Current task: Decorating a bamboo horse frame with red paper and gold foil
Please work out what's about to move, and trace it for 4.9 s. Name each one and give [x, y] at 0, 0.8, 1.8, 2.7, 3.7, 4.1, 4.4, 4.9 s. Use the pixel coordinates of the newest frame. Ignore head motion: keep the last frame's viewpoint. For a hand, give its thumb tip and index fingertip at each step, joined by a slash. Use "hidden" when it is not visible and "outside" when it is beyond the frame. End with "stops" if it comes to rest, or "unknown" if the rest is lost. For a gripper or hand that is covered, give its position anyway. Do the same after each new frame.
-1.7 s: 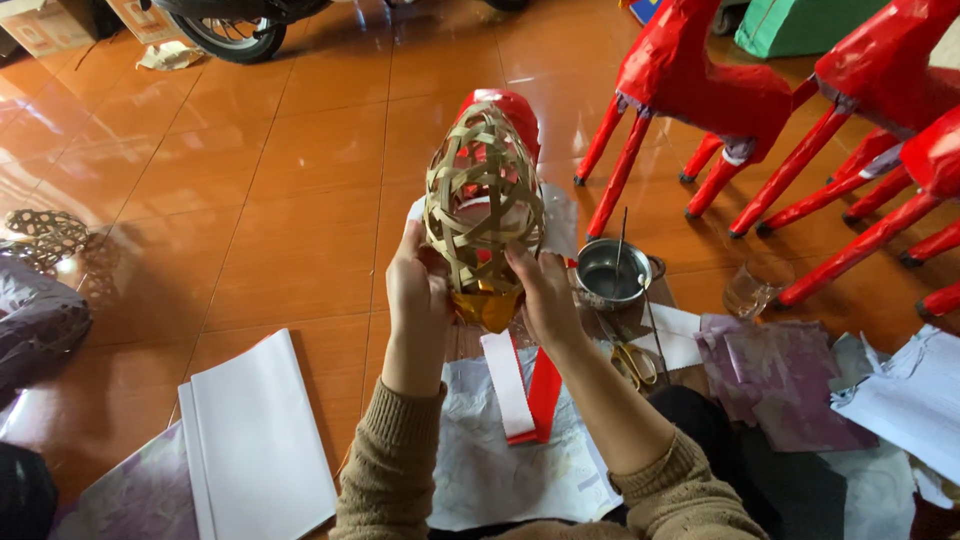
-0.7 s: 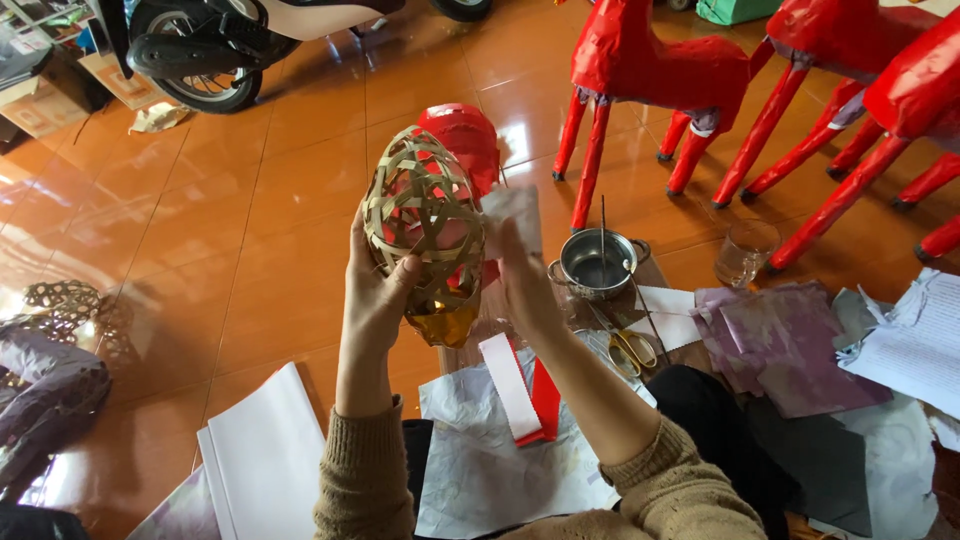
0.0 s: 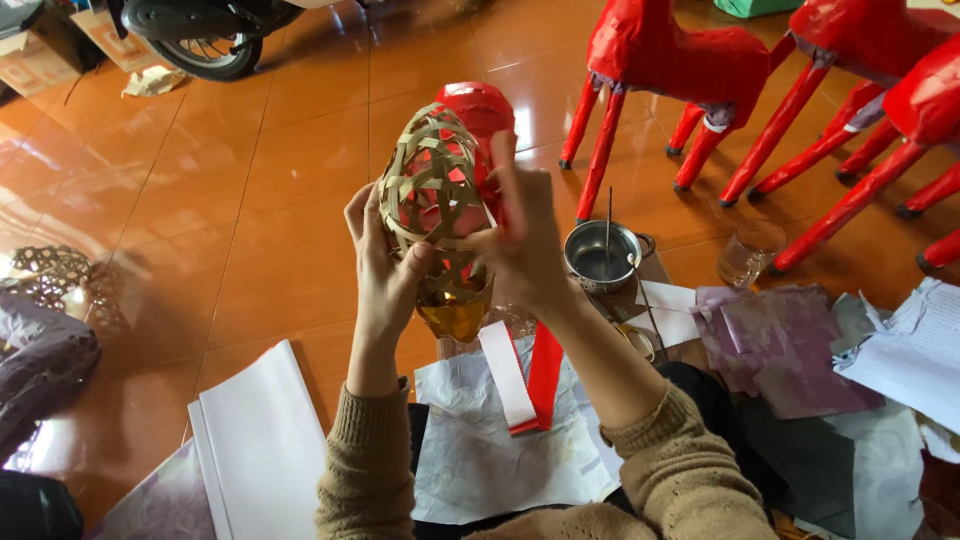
bamboo horse frame with red paper and gold foil muzzle: [444, 210] [425, 192] [442, 154] [436, 161] [458, 179] [461, 180] [466, 200] [479, 184]
red paper strip with white backing: [489, 187] [471, 142] hidden hidden hidden hidden hidden hidden
thin glue applicator stick: [648, 307] [648, 307] [648, 307] [648, 307] [648, 307] [648, 307] [648, 307] [641, 288]
left hand: [435, 250]/[387, 176] [375, 163]/[344, 125] [462, 282]/[433, 251] [451, 288]/[425, 261] [464, 292]/[443, 260] [463, 294]/[445, 261] [463, 299]/[437, 263] [513, 408]/[495, 407]
right hand: [474, 230]/[509, 138] [470, 144]/[460, 104] [516, 264]/[520, 236] [501, 255]/[503, 219] [515, 270]/[521, 233] [515, 271]/[526, 231] [517, 273]/[526, 228] [634, 315]/[657, 287]

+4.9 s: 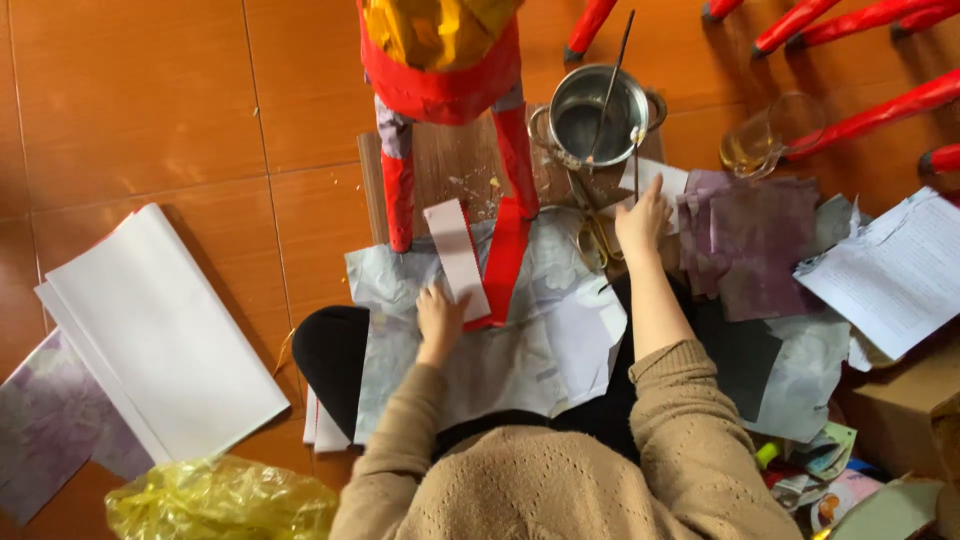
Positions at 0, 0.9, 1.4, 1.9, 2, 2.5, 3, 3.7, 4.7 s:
red paper strip with white backing: [458, 260] [463, 260] [474, 272] [475, 265] [472, 262] [458, 266] [462, 265] [466, 265] [474, 261]
thin glue applicator stick: [636, 171] [580, 166] [599, 205] [531, 281] [497, 290] [480, 254] [487, 317] [508, 356] [514, 249]
left hand: [463, 294]/[441, 290] [467, 301]/[454, 291] [462, 303]/[453, 303] [464, 305]/[458, 288] [461, 297]/[461, 281] [462, 291]/[462, 292] [467, 311]/[466, 300] [466, 299]/[462, 299] [471, 291]/[470, 287]
right hand: [619, 203]/[656, 172] [600, 193]/[597, 179] [596, 227]/[594, 223] [546, 302]/[538, 298] [528, 314]/[520, 305] [514, 284]/[499, 268] [521, 348]/[508, 334] [534, 394]/[519, 373] [532, 287]/[518, 258]

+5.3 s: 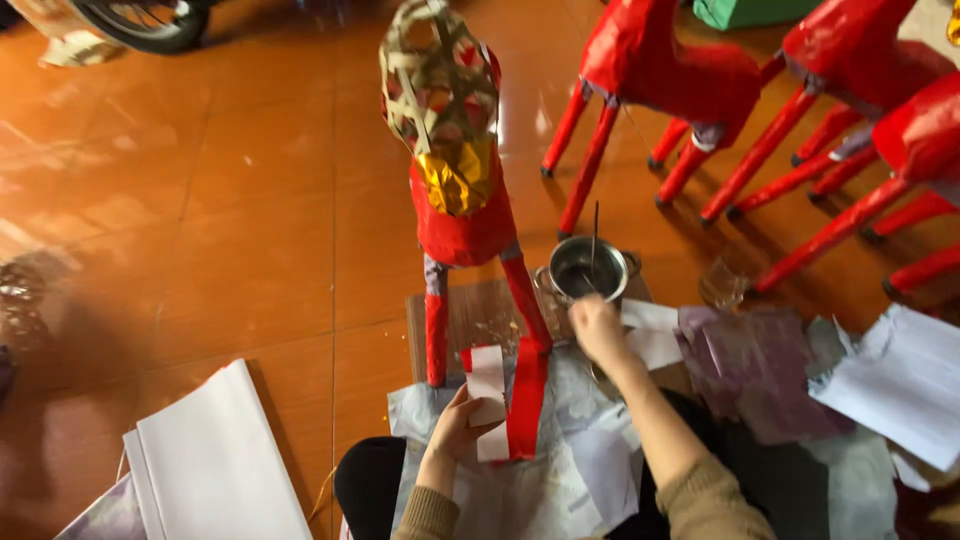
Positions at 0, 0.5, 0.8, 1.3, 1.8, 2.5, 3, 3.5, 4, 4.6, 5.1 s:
red paper strip with white backing: [486, 390] [489, 310] [446, 218] [482, 162] [497, 126] [478, 120] [459, 132] [396, 161] [408, 133] [409, 143] [403, 134]
thin glue applicator stick: [591, 288] [604, 304] stops
left hand: [483, 403]/[485, 382] [461, 355]/[492, 346] [459, 230]/[478, 223] [396, 156]/[413, 141] [383, 137]/[380, 122] [452, 144]/[358, 104] [446, 147]/[373, 98] [382, 157]/[347, 117] [410, 130]/[467, 123] [387, 103]/[424, 96] [351, 114]/[309, 102]
right hand: [576, 314]/[570, 315] [525, 277]/[491, 286] [514, 176]/[494, 207] [507, 130]/[475, 127] [482, 143]/[483, 138] [509, 145]/[538, 67] [453, 123]/[505, 51] [431, 107]/[457, 46] [437, 106]/[460, 43] [436, 100]/[449, 47] [450, 105]/[468, 114]

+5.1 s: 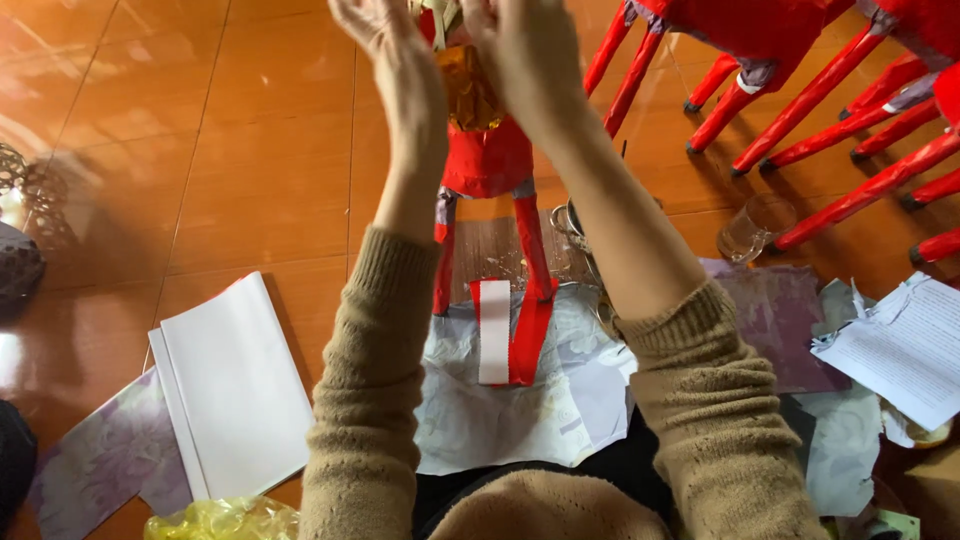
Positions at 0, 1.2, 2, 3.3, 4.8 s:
bamboo horse frame with red paper and gold foil muzzle: [485, 138] [441, 112] [467, 101] [476, 93] [453, 186]
red paper strip with white backing: [426, 30] [382, 115] [382, 115] hidden hidden
left hand: outside [434, 242]/[420, 226] [436, 244]/[423, 228] [386, 339]/[387, 329] [512, 320]/[501, 316]
right hand: outside/[496, 7] [550, 203]/[555, 194] [537, 156]/[533, 133] [422, 174]/[432, 183] [525, 128]/[510, 114]

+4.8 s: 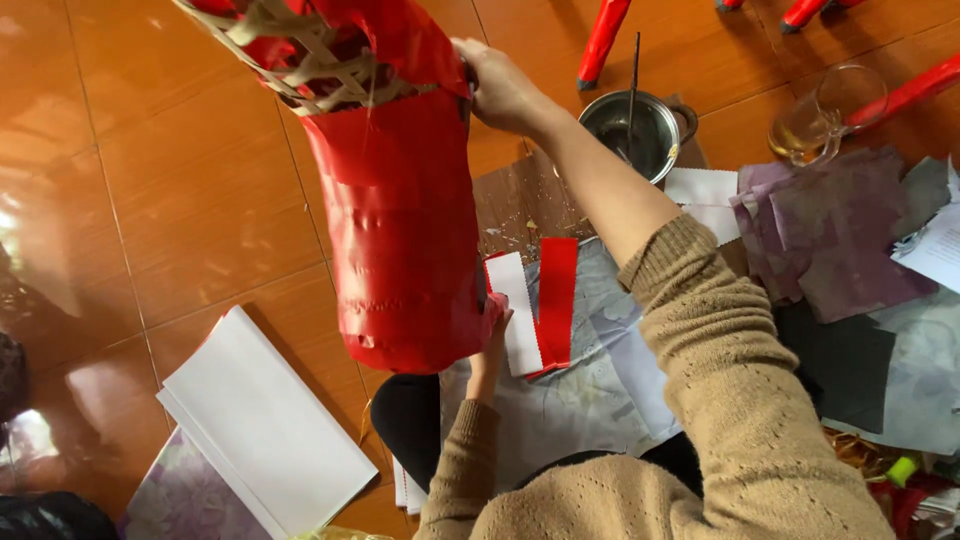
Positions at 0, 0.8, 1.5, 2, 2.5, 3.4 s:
red paper strip with white backing: [514, 312] [514, 312] [516, 319] [505, 322] [500, 317] [499, 329]
thin glue applicator stick: [626, 159] [635, 155] [610, 232] [506, 299] [537, 398] [527, 304]
left hand: [510, 309]/[497, 304] [524, 336]/[506, 331] [530, 347]/[526, 330] [522, 354]/[520, 340] [512, 357]/[510, 351] [508, 373]/[509, 347]
right hand: [464, 81]/[437, 67] [644, 185]/[645, 176] [642, 291]/[626, 284] [551, 321]/[533, 308] [577, 433]/[561, 422] [564, 333]/[542, 319]

